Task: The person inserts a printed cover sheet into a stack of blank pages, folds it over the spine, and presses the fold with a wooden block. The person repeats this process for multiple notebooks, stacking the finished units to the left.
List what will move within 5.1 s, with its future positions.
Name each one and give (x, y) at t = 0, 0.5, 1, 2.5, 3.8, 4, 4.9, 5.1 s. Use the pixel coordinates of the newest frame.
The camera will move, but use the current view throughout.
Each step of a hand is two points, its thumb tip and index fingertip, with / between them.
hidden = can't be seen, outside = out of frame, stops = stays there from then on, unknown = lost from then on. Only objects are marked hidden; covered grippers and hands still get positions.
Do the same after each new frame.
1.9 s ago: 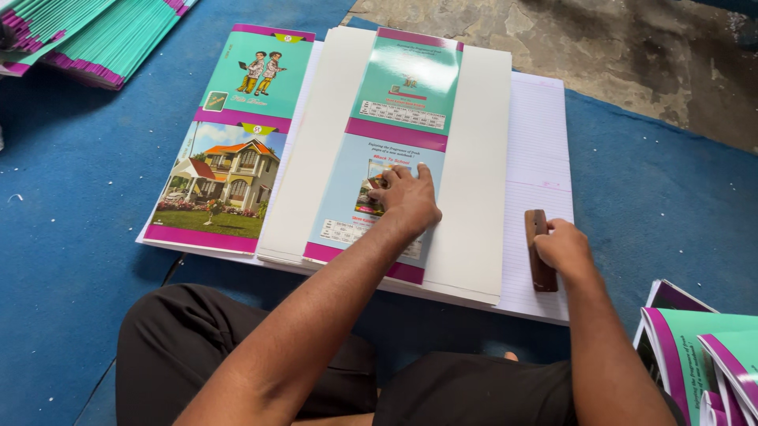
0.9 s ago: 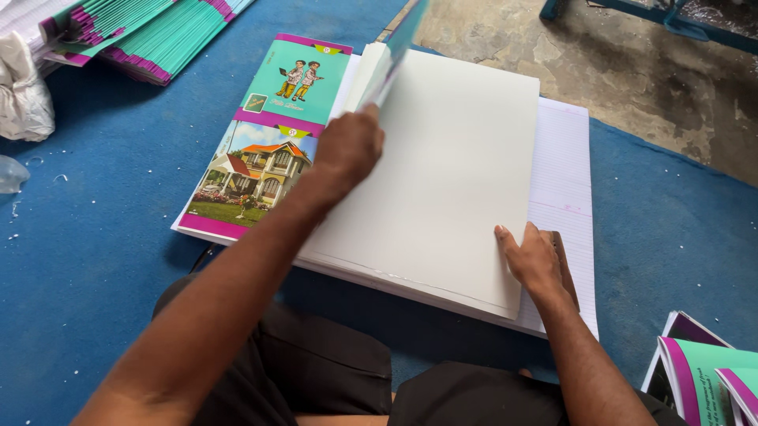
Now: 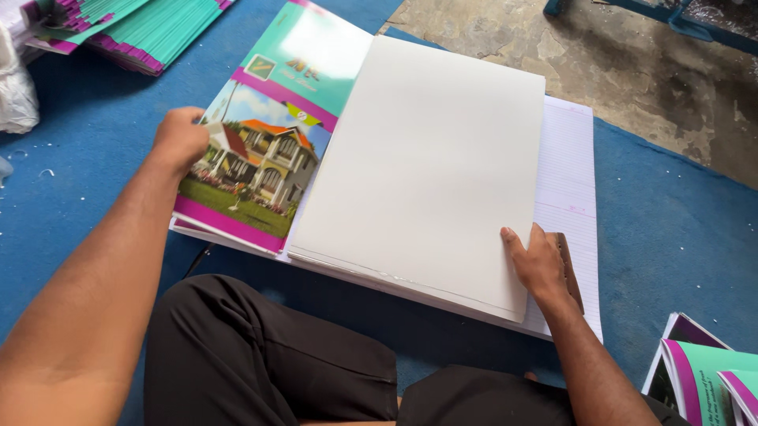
printed notebook cover sheet: (424, 175) (425, 168) (432, 162) (458, 169) (448, 144) (446, 148) (438, 155) (436, 154)
left hand: (202, 135)/(215, 117) (210, 159)/(205, 140) (282, 149)/(281, 137) (377, 189)/(371, 182) (405, 167)/(401, 173) (401, 170)/(385, 167) (376, 167)/(377, 165) (375, 167)/(377, 165)
right hand: (505, 230)/(525, 233) (505, 230)/(542, 221) (530, 217)/(536, 205) (554, 195)/(553, 168) (455, 150)/(484, 113) (449, 155)/(477, 122) (429, 161)/(456, 131) (427, 162)/(454, 132)

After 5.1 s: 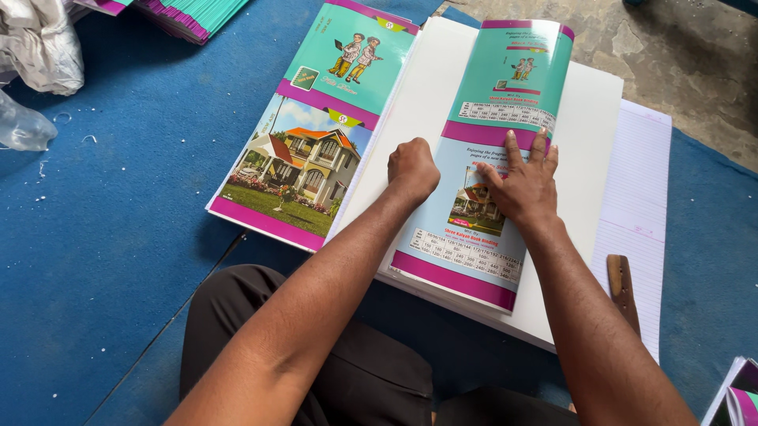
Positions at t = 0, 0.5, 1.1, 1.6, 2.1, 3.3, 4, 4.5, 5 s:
wooden block: (622, 297) (622, 297) (622, 297) (622, 297) (622, 297) (563, 216) (553, 157) (557, 113) (565, 81)
left hand: (421, 169)/(423, 167) (429, 169)/(430, 164) (462, 218)/(462, 179) (461, 230)/(467, 166) (466, 233)/(469, 166) (466, 233)/(468, 167) (464, 234)/(468, 164) stops
right hand: (478, 167)/(510, 136) (473, 171)/(507, 140) (475, 174)/(500, 146) (474, 175)/(499, 147) (561, 207)/(574, 190) (557, 222)/(551, 204) (553, 169)/(549, 147) (561, 129)/(557, 109) (560, 97)/(566, 83)

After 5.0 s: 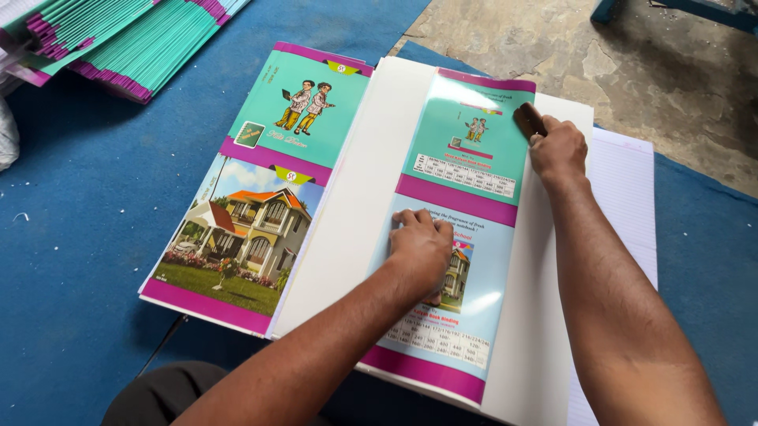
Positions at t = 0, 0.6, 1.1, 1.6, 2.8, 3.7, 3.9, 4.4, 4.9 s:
wooden block: (534, 127) (538, 96) (526, 122) (511, 197) outside (604, 374) (611, 381) (611, 412) (611, 412)
printed notebook cover sheet: (454, 214) (452, 209) (452, 214) (451, 220) (453, 227) (449, 235) (436, 226) (412, 212) (339, 194)
left hand: (434, 304)/(434, 218) (433, 305)/(434, 218) (434, 307)/(436, 222) (430, 302)/(431, 221) (430, 299)/(430, 225) (487, 309)/(463, 246) (474, 291)/(452, 245) (420, 249)/(419, 217) (318, 169)/(320, 150)
right hand: (534, 136)/(539, 120) (536, 110)/(546, 100) (526, 136)/(532, 117) (511, 202)/(511, 178) (495, 392)/(471, 368) (591, 336)/(598, 326) (595, 316)/(608, 304) (558, 305)/(565, 306) (554, 304)/(560, 302)

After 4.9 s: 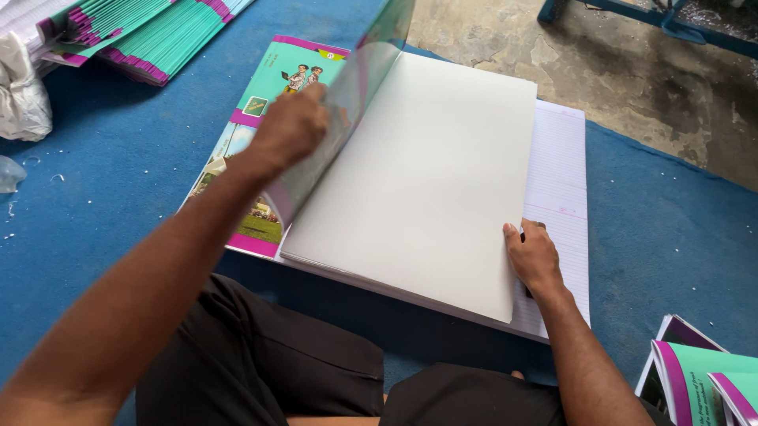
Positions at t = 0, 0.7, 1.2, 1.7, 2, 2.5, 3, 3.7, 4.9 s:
printed notebook cover sheet: (338, 118) (268, 129) (271, 137) stops
printed notebook cover sheet: (420, 186) (420, 186) (420, 186) (420, 186) (420, 186) (427, 169) (427, 170) (460, 178) (411, 139)
left hand: (320, 108)/(320, 97) (204, 137)/(202, 127) (205, 156)/(205, 135) (321, 179)/(304, 155) (347, 197)/(321, 166) (346, 198)/(315, 164) (325, 167)/(314, 152) (368, 196)/(359, 186) (401, 168)/(395, 178)
right hand: (508, 225)/(514, 228) (511, 227)/(518, 228) (512, 226)/(520, 225) (515, 226)/(526, 225) (509, 226)/(527, 224) (520, 213)/(529, 200) (531, 214)/(537, 202) (555, 194)/(554, 172) (402, 184)/(413, 164)

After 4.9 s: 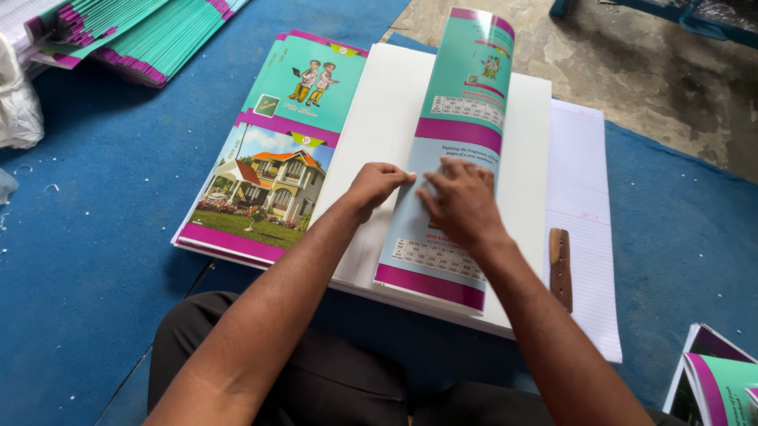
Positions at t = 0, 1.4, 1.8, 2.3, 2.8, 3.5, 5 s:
wooden block: (560, 270) (560, 270) (560, 270) (560, 270) (560, 270) (564, 263) (493, 136)
left hand: (417, 176)/(410, 186) (385, 181)/(382, 174) (398, 180)/(399, 175) (428, 225)/(430, 170) (430, 232)/(434, 168) (432, 235)/(434, 171) (431, 236)/(435, 164)
right hand: (420, 194)/(430, 173) (433, 176)/(464, 139) (431, 178)/(462, 143) (433, 175)/(458, 146) (465, 184)/(481, 156) (553, 270)/(573, 257) (501, 158)/(493, 131)

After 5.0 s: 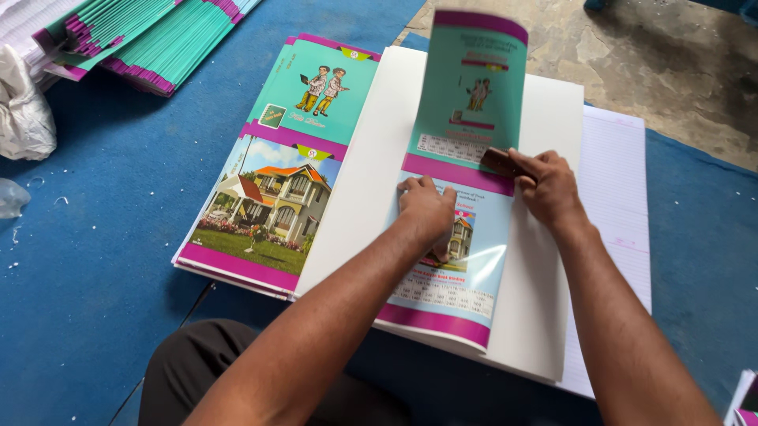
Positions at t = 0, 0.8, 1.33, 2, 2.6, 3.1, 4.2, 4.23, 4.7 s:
wooden block: (509, 164) (528, 81) (529, 73) (505, 160) (491, 290) (495, 335) (602, 307) (601, 306) (590, 306)
printed notebook cover sheet: (456, 186) (457, 186) (454, 187) (453, 189) (448, 191) (447, 190) (395, 158) (391, 157) (323, 145)
left hand: (441, 265)/(447, 186) (440, 264)/(445, 183) (438, 268)/(442, 186) (438, 266)/(443, 185) (436, 264)/(439, 186) (437, 249)/(433, 198) (410, 205)/(410, 202) (405, 201)/(404, 199) (294, 139)/(301, 113)
right hand: (518, 180)/(511, 151) (532, 108)/(537, 86) (529, 101)/(534, 86) (512, 178)/(504, 153) (495, 292)/(474, 267) (505, 339)/(478, 314) (598, 302)/(605, 281) (598, 303)/(605, 281) (590, 297)/(604, 275)

